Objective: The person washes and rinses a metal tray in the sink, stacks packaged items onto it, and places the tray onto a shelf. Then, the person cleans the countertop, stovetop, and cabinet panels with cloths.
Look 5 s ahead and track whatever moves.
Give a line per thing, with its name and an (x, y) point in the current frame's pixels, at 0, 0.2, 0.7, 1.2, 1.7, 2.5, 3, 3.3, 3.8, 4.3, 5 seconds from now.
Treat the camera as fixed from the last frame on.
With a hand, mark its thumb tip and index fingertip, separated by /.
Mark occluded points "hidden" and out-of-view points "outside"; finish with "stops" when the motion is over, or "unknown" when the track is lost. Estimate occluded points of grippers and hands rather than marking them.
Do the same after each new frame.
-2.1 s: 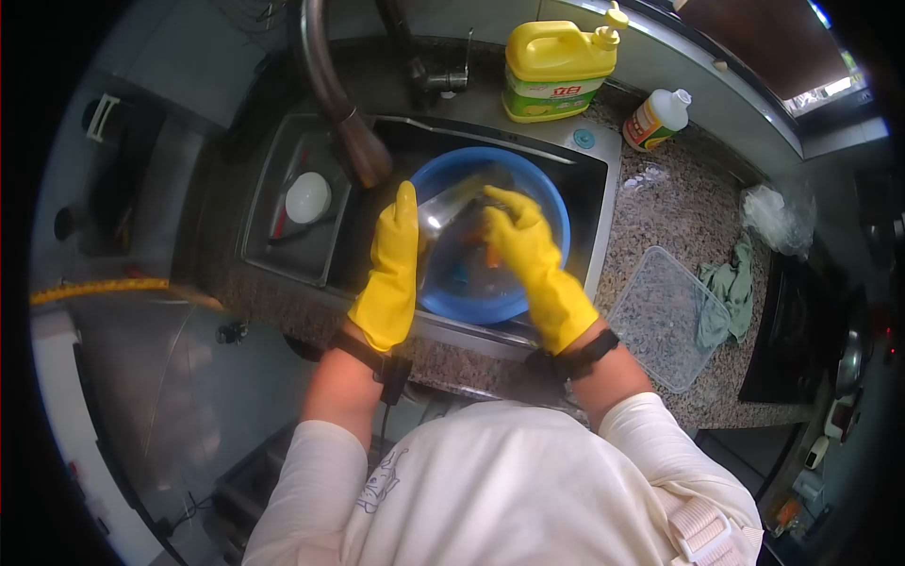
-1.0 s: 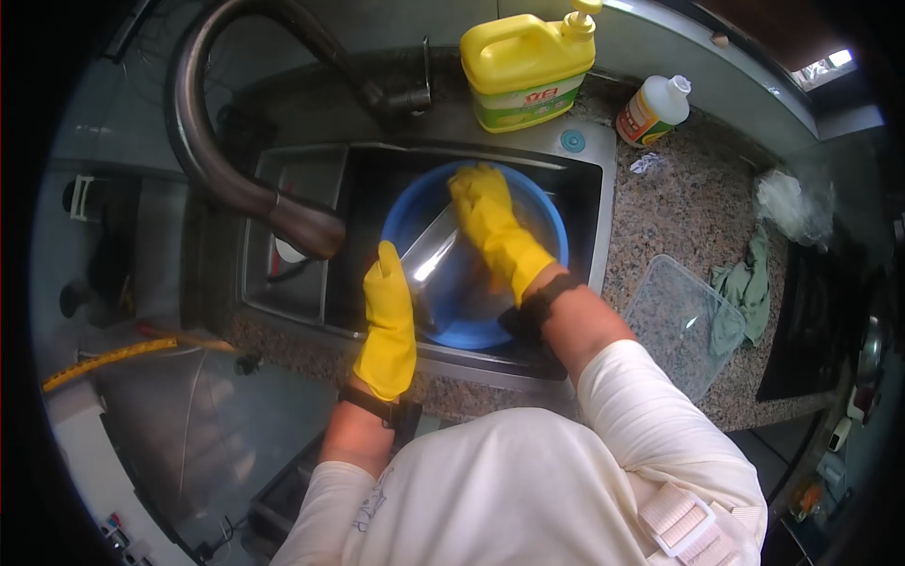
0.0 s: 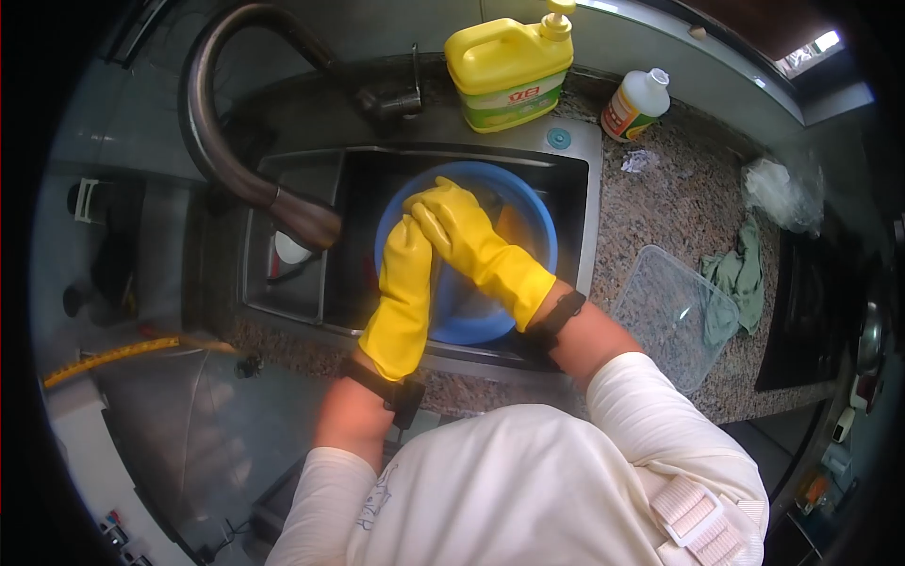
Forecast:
rectangular metal tray: (445, 262) (451, 242) (472, 221) (428, 258) (449, 233) (442, 216) (405, 255) (411, 266) (411, 282) (404, 279) (409, 264)
orange dishcloth: (512, 229) (512, 229) (512, 229) (512, 229) (512, 229) (512, 229) (512, 229) (512, 229) (512, 229) (493, 232) (466, 237)
left hand: (417, 216)/(431, 216) (419, 216)/(436, 232) (389, 221)/(413, 233) (407, 249)/(406, 267) (364, 244)/(394, 255) (375, 233)/(404, 231) (365, 246)/(389, 246) (352, 277)/(370, 280) (357, 283)/(376, 285) (342, 293)/(358, 289) (342, 282)/(365, 276)
right hand: (418, 221)/(413, 210) (460, 200)/(455, 199) (411, 241)/(406, 233) (436, 213)/(423, 217) (384, 258)/(376, 252) (388, 244)/(384, 234) (403, 215)/(399, 201) (434, 230)/(430, 211) (436, 253)/(426, 248) (471, 251)/(468, 224) (486, 205)/(484, 195)

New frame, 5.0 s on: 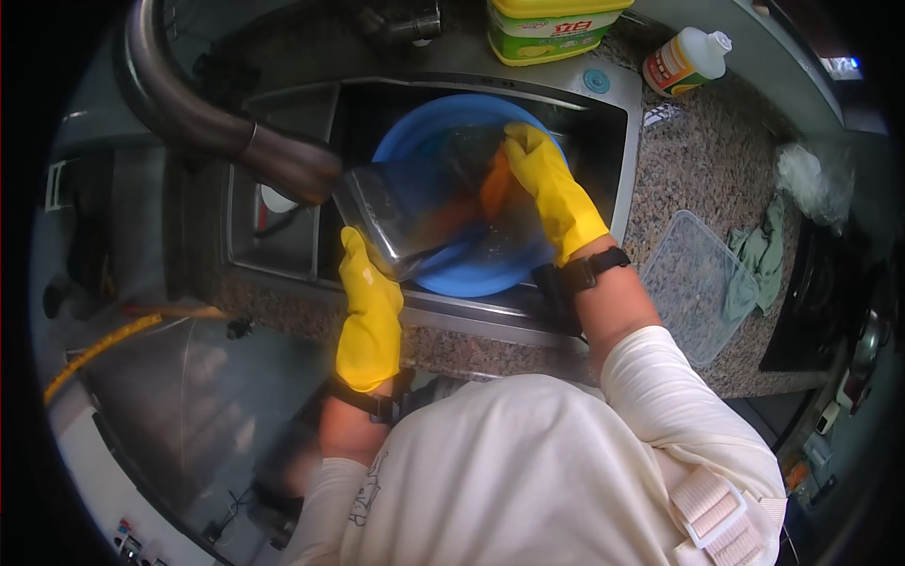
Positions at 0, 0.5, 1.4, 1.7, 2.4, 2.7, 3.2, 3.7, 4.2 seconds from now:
rectangular metal tray: (417, 209) (407, 225) (407, 207) (405, 207) (404, 209) (405, 208) (411, 206) (405, 204) (407, 199)
right hand: (505, 146)/(503, 135) (460, 172)/(455, 147) (463, 191)/(460, 184) (435, 215)/(439, 193) (458, 221)/(464, 214) (461, 217)/(467, 210) (487, 208)/(488, 210) (413, 220)/(406, 199) (448, 175)/(453, 158)

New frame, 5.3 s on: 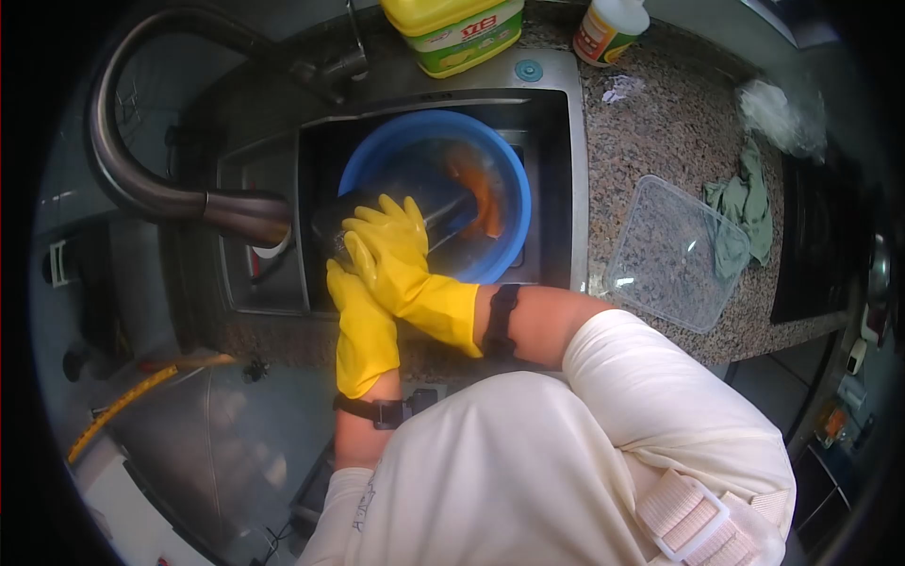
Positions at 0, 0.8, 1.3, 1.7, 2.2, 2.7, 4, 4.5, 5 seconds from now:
rectangular metal tray: (389, 219) (340, 214) (342, 223) (362, 281) (336, 244) (334, 247) (390, 236) (398, 211) (344, 239)
metal faucet lever: (356, 40) (345, 46) (363, 49) (363, 49) (363, 49) (362, 43) (361, 47) (361, 47) (340, 67)
left hand: (323, 258)/(348, 234) (340, 236)/(348, 235) (339, 237)/(338, 224) (354, 294)/(369, 284) (322, 243)/(336, 232) (335, 255)/(351, 251) (342, 280)/(354, 259) (403, 260)/(405, 247) (297, 291)/(262, 274)
right hand: (355, 242)/(353, 230) (349, 57)/(344, 40) (365, 148)/(355, 131) (362, 242)/(353, 227) (357, 186)/(348, 155) (364, 64)/(348, 37) (433, 236)/(427, 221) (347, 213)/(349, 205) (328, 33)/(381, 5)

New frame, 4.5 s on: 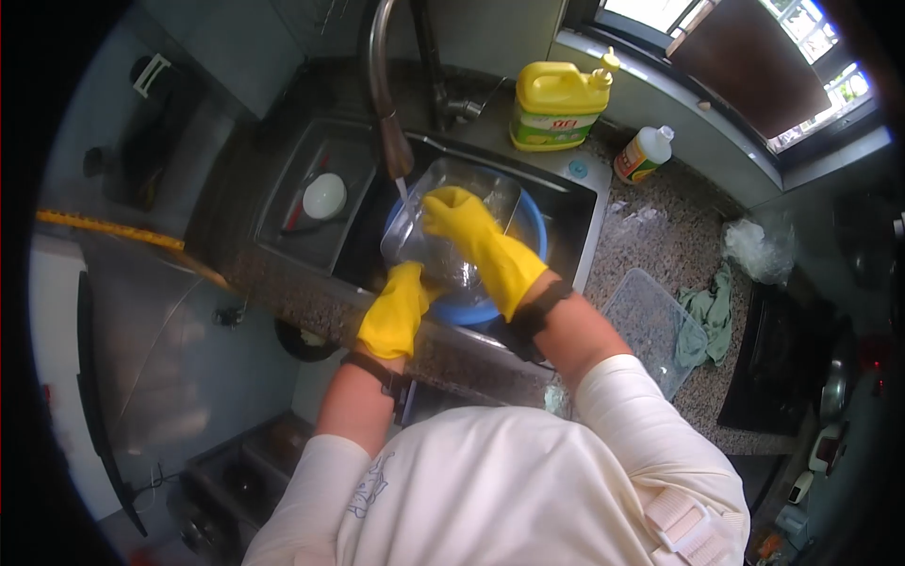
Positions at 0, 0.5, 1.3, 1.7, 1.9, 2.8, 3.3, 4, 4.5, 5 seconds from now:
rectangular metal tray: (450, 226) (402, 225) (384, 218) (391, 244) (400, 238) (497, 302) (557, 332) (513, 260) (592, 265) (578, 287)
clear plastic lid: (652, 330) (652, 330) (644, 336) (672, 294) (657, 248) (673, 308) (716, 331) (753, 353) (758, 353) (661, 386)
metal faucet lever: (488, 99) (468, 105) (483, 102) stops
left hand: (429, 271)/(433, 263) (346, 241)/(325, 214) (330, 230)/(324, 182) (321, 260)/(317, 208) (331, 249)/(321, 202) (437, 275)/(452, 236) (505, 317)/(534, 270) (432, 299)/(407, 264) (515, 246)/(591, 204) (501, 296)/(501, 292)
right hand: (424, 202)/(422, 200) (475, 78)/(509, 79) (663, 334)/(677, 303) (714, 294)/(711, 292) (691, 251)/(688, 243) (612, 298)/(613, 282) (652, 309)/(651, 302) (744, 347)/(739, 336) (741, 351)/(740, 339) (687, 403)/(692, 385)

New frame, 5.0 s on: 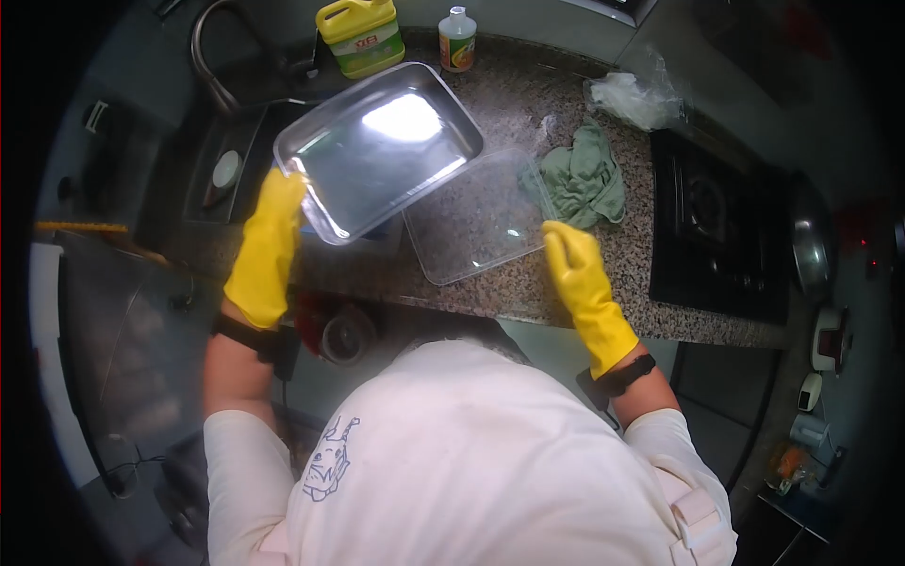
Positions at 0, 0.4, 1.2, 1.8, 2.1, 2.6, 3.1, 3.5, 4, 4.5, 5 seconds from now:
rectangular metal tray: (379, 151) (480, 216) (433, 147) (297, 211) (315, 386) (350, 450) (399, 460) (400, 454) (378, 424) (357, 413) (376, 433)
clear plastic lid: (478, 215) (480, 221) (398, 100) (254, 174) hidden hidden hidden hidden hidden hidden hidden
orange packet: hidden hidden (322, 512) (322, 512) (322, 512) (322, 512) (320, 515) (326, 521) (331, 450) (358, 454) (368, 440)
left hand: (301, 170)/(306, 171) (416, 213)/(390, 200) (369, 190)/(352, 164) (254, 261)/(249, 248) (298, 420)/(306, 411) (373, 474)/(372, 469) (418, 484)/(419, 479) (419, 473)/(420, 472) (399, 445)/(397, 444) (384, 439)/(383, 439) (386, 445)/(383, 444)
right hand: (548, 245)/(550, 224) (544, 196)/(561, 202) (512, 146)/(518, 128) (377, 158)/(372, 144) (329, 357)/(333, 338) (334, 432)/(340, 427) (325, 512)/(303, 511) (326, 515)/(312, 517) (342, 446)/(318, 446) (371, 443)/(344, 449) (334, 500)/(326, 515)

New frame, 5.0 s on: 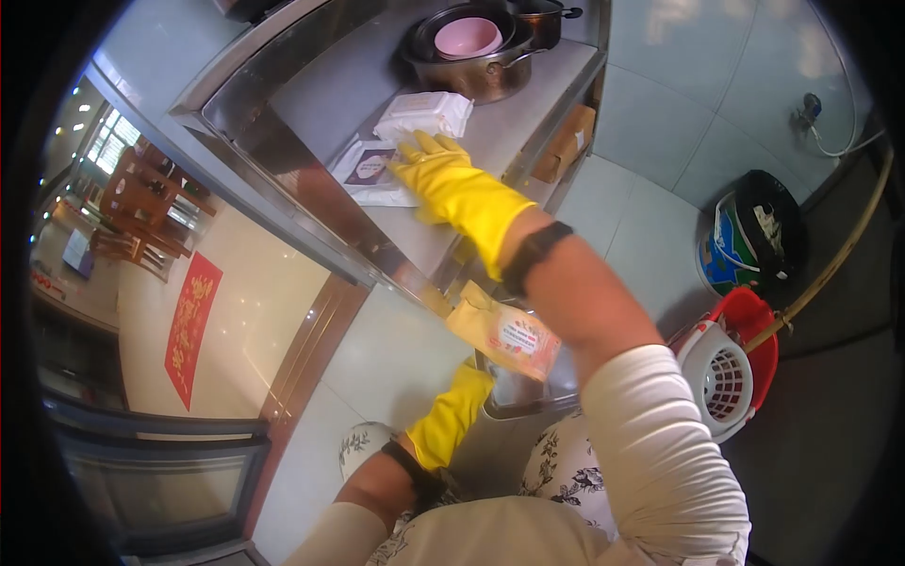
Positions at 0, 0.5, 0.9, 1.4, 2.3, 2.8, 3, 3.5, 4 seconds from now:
rectangular metal tray: (526, 371) (551, 342) (547, 340) (543, 353) (556, 353) (565, 314) (557, 319) (556, 328) (532, 292)
orange packet: (505, 333) (509, 324) (505, 333) (466, 315) (469, 298) (471, 289) hidden hidden hidden
white pouch with purple label: (379, 173) (501, 196) (549, 306) (535, 310) (539, 328) (547, 279) (541, 284) (549, 297) (510, 267)
white tissue pack: (426, 115) (426, 115) (426, 115) (417, 117) (558, 269) (549, 347) (539, 353) (526, 362) (521, 325)
left hand: (494, 380)/(494, 371) (492, 373)/(493, 364) (501, 373)/(502, 363) (495, 370)/(497, 361) (508, 373)/(511, 366) (515, 352)/(519, 345) (513, 351)/(517, 344) (504, 339)/(509, 337) (504, 318)/(502, 314)
right hand: (415, 202)/(385, 160) (561, 243)/(546, 206) (592, 361)/(587, 320) (436, 166)/(433, 101) (588, 314)/(550, 270) (580, 351)/(568, 317) (626, 304)/(645, 268) (602, 345)/(609, 327) (572, 274)/(567, 261)

